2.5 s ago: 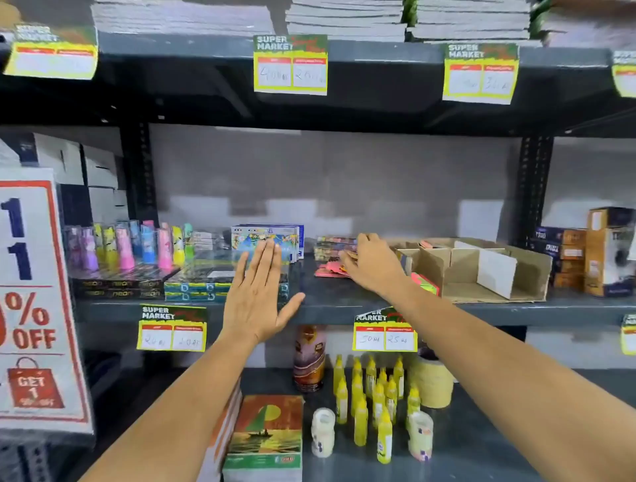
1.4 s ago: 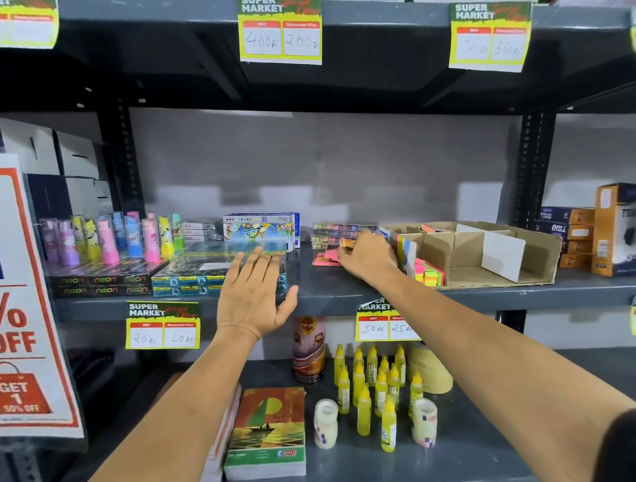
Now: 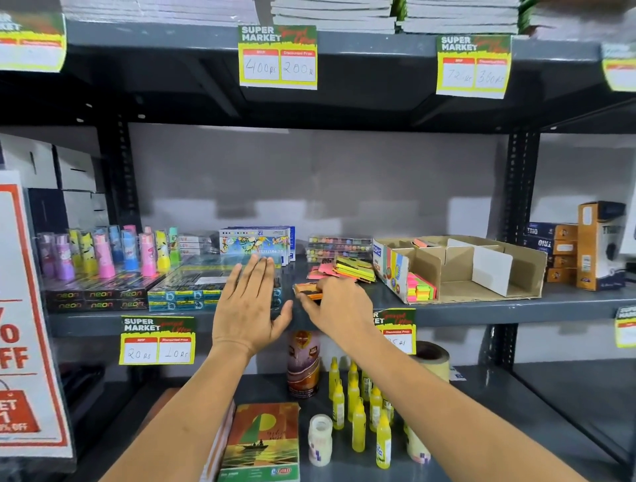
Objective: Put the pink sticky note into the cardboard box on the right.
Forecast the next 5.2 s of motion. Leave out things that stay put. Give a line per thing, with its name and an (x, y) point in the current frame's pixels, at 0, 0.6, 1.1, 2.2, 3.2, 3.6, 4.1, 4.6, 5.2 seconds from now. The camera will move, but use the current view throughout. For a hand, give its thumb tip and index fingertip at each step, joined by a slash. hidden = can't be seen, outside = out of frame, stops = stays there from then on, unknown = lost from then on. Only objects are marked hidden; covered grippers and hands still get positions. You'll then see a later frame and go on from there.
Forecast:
yellow sticky note pack: (354, 268) (345, 265) (339, 262) (345, 273) (352, 292) (352, 292) (352, 292) (349, 289) (345, 285)
right hand: (297, 288)/(320, 290) (335, 252)/(351, 259) (326, 261)/(348, 260) (334, 280)/(348, 269) (330, 263)/(347, 272) (326, 267)/(348, 267) (329, 257)/(348, 259) (336, 267)/(356, 256) (336, 289)/(357, 276)

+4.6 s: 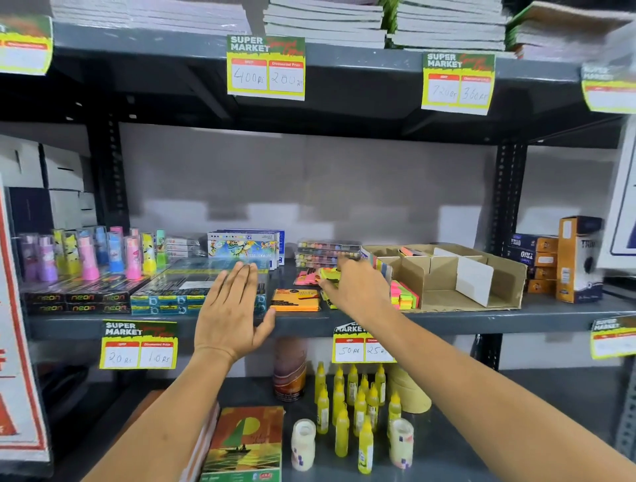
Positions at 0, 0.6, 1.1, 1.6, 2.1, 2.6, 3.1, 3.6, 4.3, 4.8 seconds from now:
right hand: (321, 275)/(341, 264) (320, 296)/(342, 284) (314, 267)/(336, 268) (304, 275)/(333, 275) (301, 266)/(326, 263) (270, 271)/(297, 269) (269, 282)/(295, 288) (269, 273)/(300, 281) (303, 266)/(323, 265) (290, 275)/(311, 266)

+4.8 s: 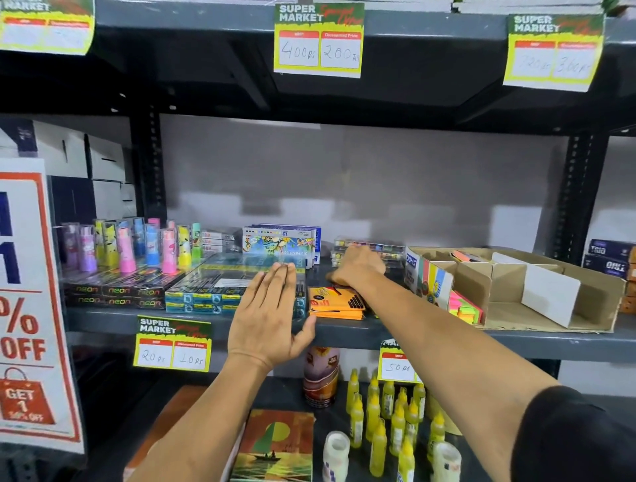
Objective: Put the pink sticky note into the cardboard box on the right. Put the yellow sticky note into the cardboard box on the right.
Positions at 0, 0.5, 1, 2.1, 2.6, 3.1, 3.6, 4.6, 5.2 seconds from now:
pink sticky note pack: hidden hidden hidden (555, 282) (548, 323) (556, 338) stops
yellow sticky note pack: (383, 302) (383, 302) (383, 302) (383, 302) (383, 302) (383, 302) (383, 302) (376, 297) (391, 263)
right hand: (329, 276)/(351, 267) (329, 279)/(349, 268) (319, 265)/(345, 258) (487, 269)/(514, 277) (487, 310)/(511, 316) (499, 267)/(515, 276) (380, 274)/(407, 272) (359, 302)/(392, 299) (382, 272)/(407, 265)

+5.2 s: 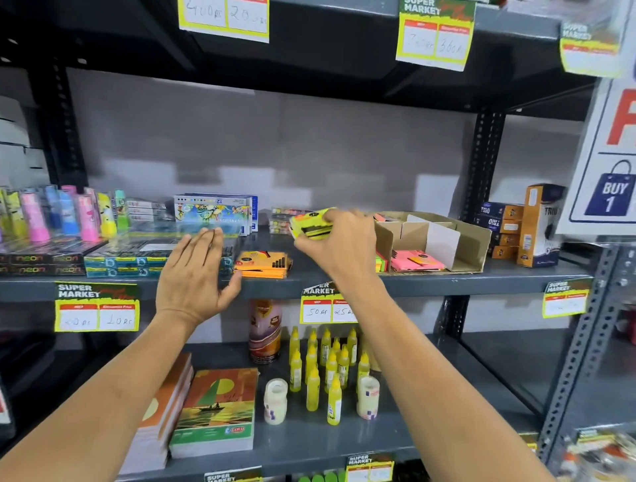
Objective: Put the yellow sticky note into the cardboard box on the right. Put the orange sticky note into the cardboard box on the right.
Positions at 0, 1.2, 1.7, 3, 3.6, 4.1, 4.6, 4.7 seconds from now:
yellow sticky note pack: (312, 224) (420, 256) (410, 256) stops
orange sticky note pack: (262, 263) (262, 263) (262, 263) (251, 258) (257, 259) (266, 253) (367, 203) (389, 206)
right hand: (299, 230)/(323, 224) (409, 254)/(426, 242) (412, 258)/(423, 246) (238, 259)/(264, 251) (241, 264)/(269, 251) (254, 261)/(272, 256) (355, 209)/(368, 206) (379, 210)/(390, 209)

